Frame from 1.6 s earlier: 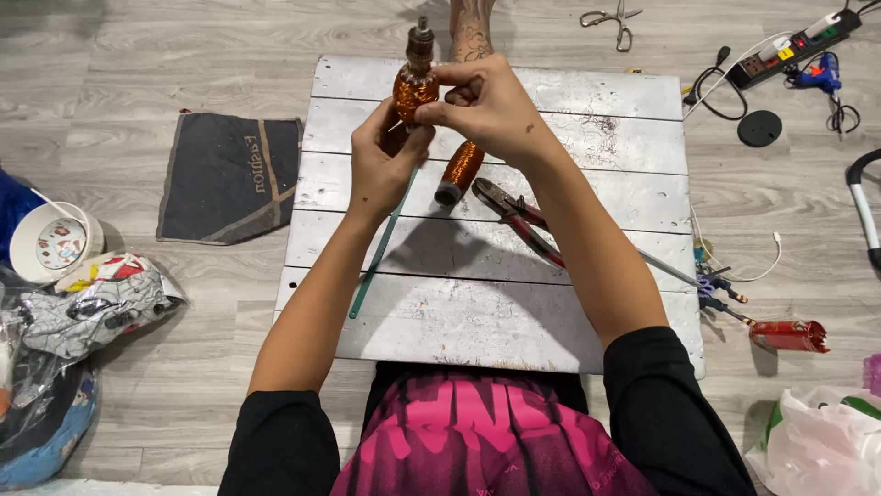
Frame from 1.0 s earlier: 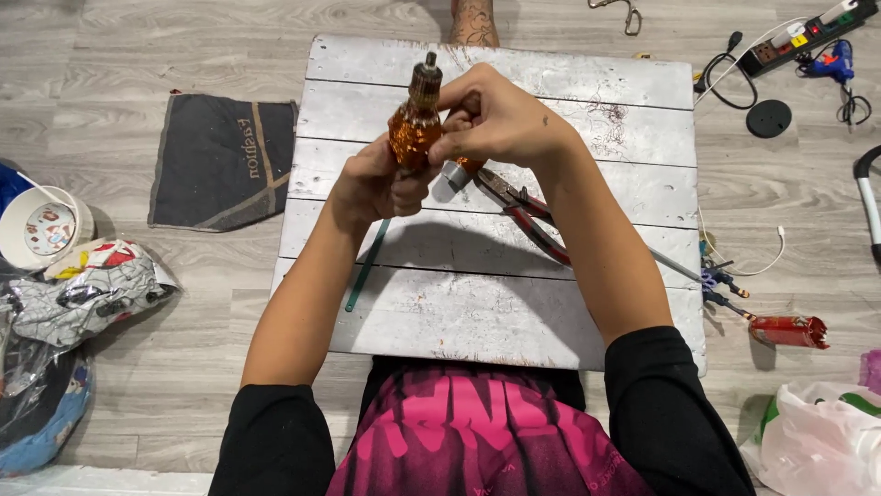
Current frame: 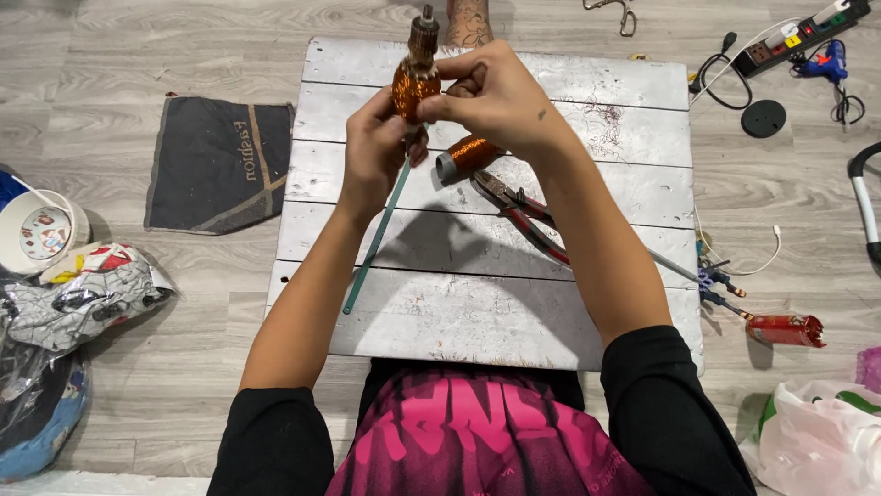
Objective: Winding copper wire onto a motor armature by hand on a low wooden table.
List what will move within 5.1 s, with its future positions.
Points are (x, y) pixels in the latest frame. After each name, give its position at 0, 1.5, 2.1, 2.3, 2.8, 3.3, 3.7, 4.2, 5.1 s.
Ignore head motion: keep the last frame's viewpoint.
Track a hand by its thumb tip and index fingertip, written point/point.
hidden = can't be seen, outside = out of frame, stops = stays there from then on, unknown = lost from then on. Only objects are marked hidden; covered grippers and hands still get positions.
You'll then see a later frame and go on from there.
copper-wound motor armature: (416, 88) (399, 120) (397, 100) (423, 163) (418, 126) (416, 167) (429, 158) (427, 175) (431, 147)
gray spool of copper wire: (471, 156) (471, 156) (471, 156) (484, 151) (515, 140) (495, 140) (481, 139) (465, 139) (483, 151)
left hand: (407, 119)/(424, 105) (376, 136)/(423, 138) (392, 134)/(416, 118) (414, 184)/(442, 167) (414, 157)/(395, 140) (410, 191)/(420, 176) (421, 179)/(400, 159) (429, 199)/(425, 185) (424, 177)/(424, 153)
right hand: (414, 111)/(403, 93) (415, 133)/(399, 128) (421, 118)/(399, 85) (447, 133)/(446, 139) (433, 147)/(419, 139) (450, 141)/(452, 145) (449, 160)/(465, 163) (460, 157)/(457, 163) (464, 196)/(447, 206)

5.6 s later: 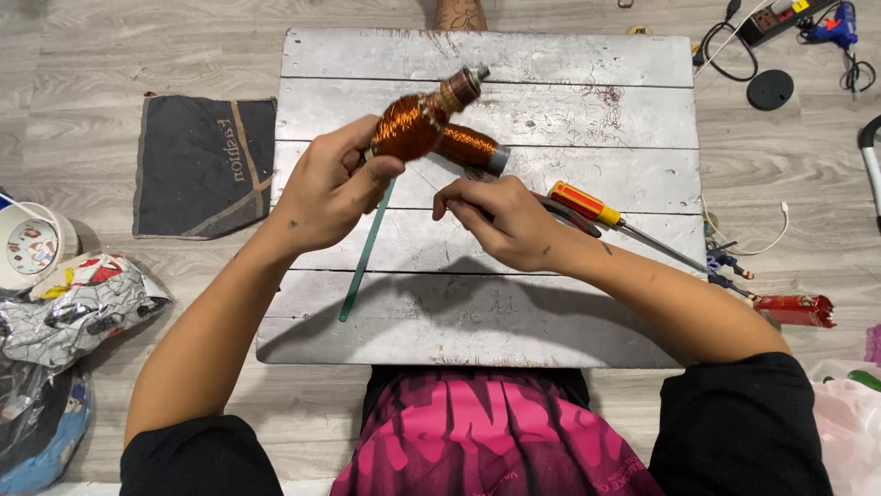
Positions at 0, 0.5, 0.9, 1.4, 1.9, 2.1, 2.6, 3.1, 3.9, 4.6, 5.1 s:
copper-wound motor armature: (412, 125) (436, 185) (417, 136) (326, 135) (311, 109) (296, 94) (296, 75) (332, 84) (389, 99) (417, 123) (439, 190)
gray spool of copper wire: (469, 147) (446, 146) (393, 219) (358, 277) (353, 305) (357, 295) (409, 278) (524, 267) (536, 259) stops
left hand: (403, 159)/(412, 162) (423, 206)/(401, 194) (413, 169)/(409, 151) (306, 160)/(344, 159) (298, 130)/(336, 144) (280, 120)/(326, 126) (280, 67)/(303, 98) (238, 76)/(250, 89) (380, 118)/(381, 143) (416, 141)/(405, 143) (429, 203)/(409, 210)
right hand: (456, 199)/(438, 211) (465, 188)/(455, 196) (459, 194)/(448, 196) (434, 180)/(422, 191) (375, 336)/(343, 315) (356, 335)/(319, 323) (420, 318)/(426, 326) (529, 291)/(515, 249) (423, 149)/(415, 166) (447, 177)/(444, 174) (462, 101)/(469, 125)

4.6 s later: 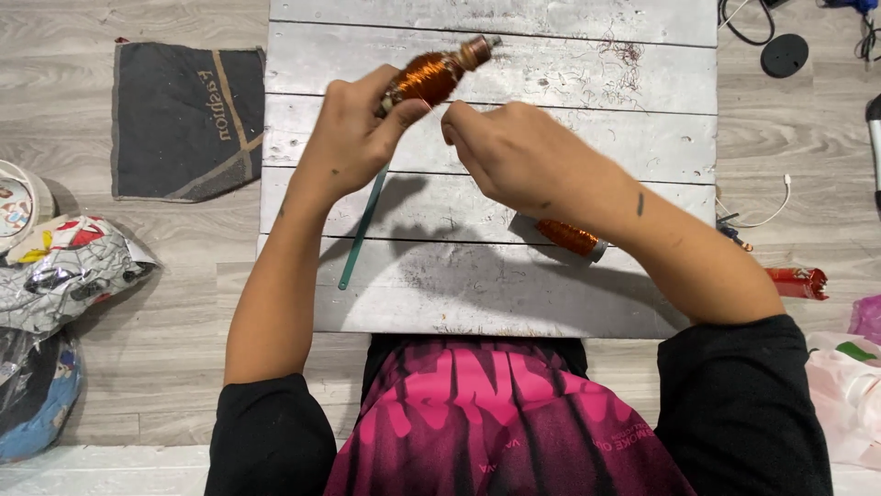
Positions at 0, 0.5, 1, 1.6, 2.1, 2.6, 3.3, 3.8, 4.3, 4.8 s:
copper-wound motor armature: (428, 79) (452, 155) (382, 53) (413, 68) (450, 153) (349, 77) (374, 101) (429, 121) (464, 141) (446, 125)
left hand: (428, 99)/(414, 102) (443, 169)/(418, 176) (366, 81)/(369, 107) (417, 91)/(407, 84) (443, 173)/(415, 168) (321, 105)/(339, 135) (352, 118)/(356, 153) (424, 144)/(411, 125) (455, 166)/(440, 127) (445, 156)/(434, 113)
right hand: (461, 141)/(458, 137) (479, 54)/(485, 82) (449, 157)/(445, 166) (456, 162)/(447, 159) (498, 68)/(494, 100) (471, 131)/(467, 147) (459, 157)/(463, 176) (481, 136)/(474, 124) (494, 67)/(490, 100) (526, 5)/(516, 44)

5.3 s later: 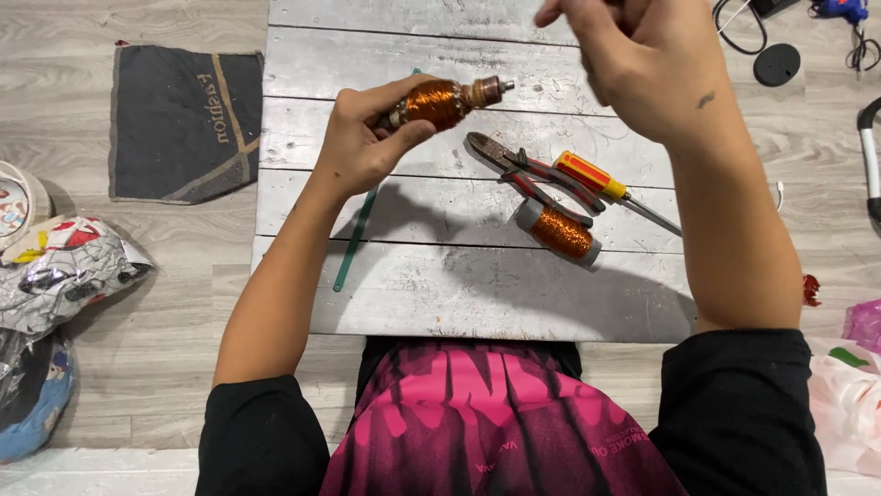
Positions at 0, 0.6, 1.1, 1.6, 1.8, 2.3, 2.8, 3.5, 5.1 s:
copper-wound motor armature: (435, 105) (372, 49) (407, 113) (391, 84) (391, 88) (413, 93) (410, 102) (444, 126) (417, 118)
left hand: (434, 124)/(439, 85) (375, 73)/(376, 32) (400, 132)/(413, 95) (386, 105)/(390, 67) (394, 103)/(400, 74) (412, 116)/(411, 71) (406, 119)/(415, 81) (438, 143)/(447, 109) (413, 135)/(421, 98)
right hand: outside/(549, 28) (651, 111)/(643, 120) (687, 13)/(679, 16) unknown

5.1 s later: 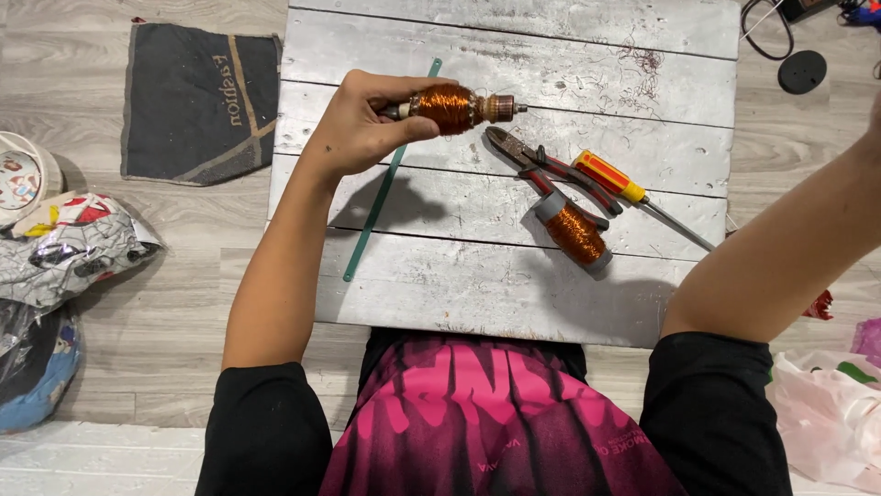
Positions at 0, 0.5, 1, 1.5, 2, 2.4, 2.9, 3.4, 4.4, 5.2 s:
copper-wound motor armature: (446, 109) (410, 63) (434, 83) (450, 103) (437, 87) (429, 52) (420, 129) (473, 169) (419, 68) (485, 141)
left hand: (442, 125)/(451, 88) (389, 79)/(414, 92) (422, 96)/(449, 68) (442, 120)/(454, 84) (425, 104)/(449, 69) (415, 67)/(435, 44) (394, 129)/(415, 158) (466, 185)/(466, 158) (380, 89)/(420, 104) (483, 161)/(475, 130)

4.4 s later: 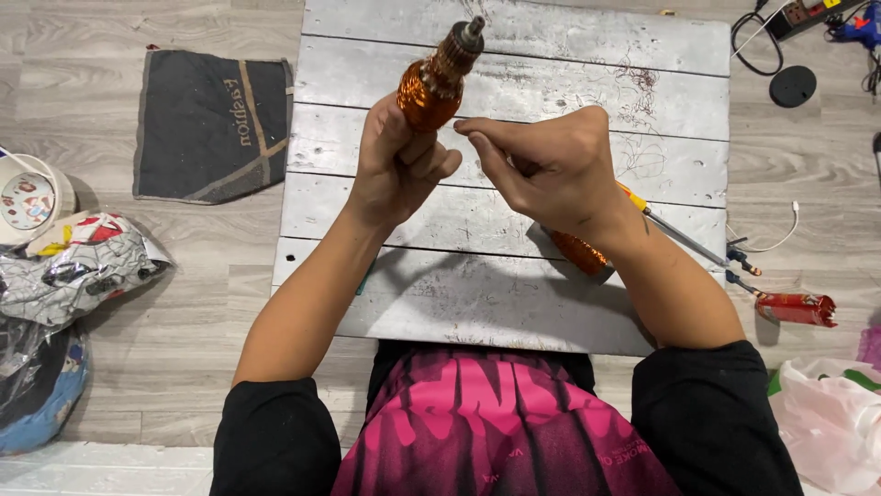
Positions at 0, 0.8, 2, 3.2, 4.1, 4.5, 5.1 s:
copper-wound motor armature: (429, 91) (491, 158) (465, 98) (448, 78) (420, 85) (418, 86) (445, 135)
left hand: (394, 111)/(430, 124) (489, 176)/(481, 148) (470, 129)/(445, 97) (433, 95)/(427, 97) (383, 99)/(432, 90) (381, 101)/(428, 91) (411, 131)/(465, 141)
right hand: (476, 135)/(463, 131) (501, 142)/(499, 143) (492, 146)/(477, 121) (478, 141)/(465, 114) (468, 141)/(454, 145) (468, 140)/(455, 142) (494, 117)/(499, 127)

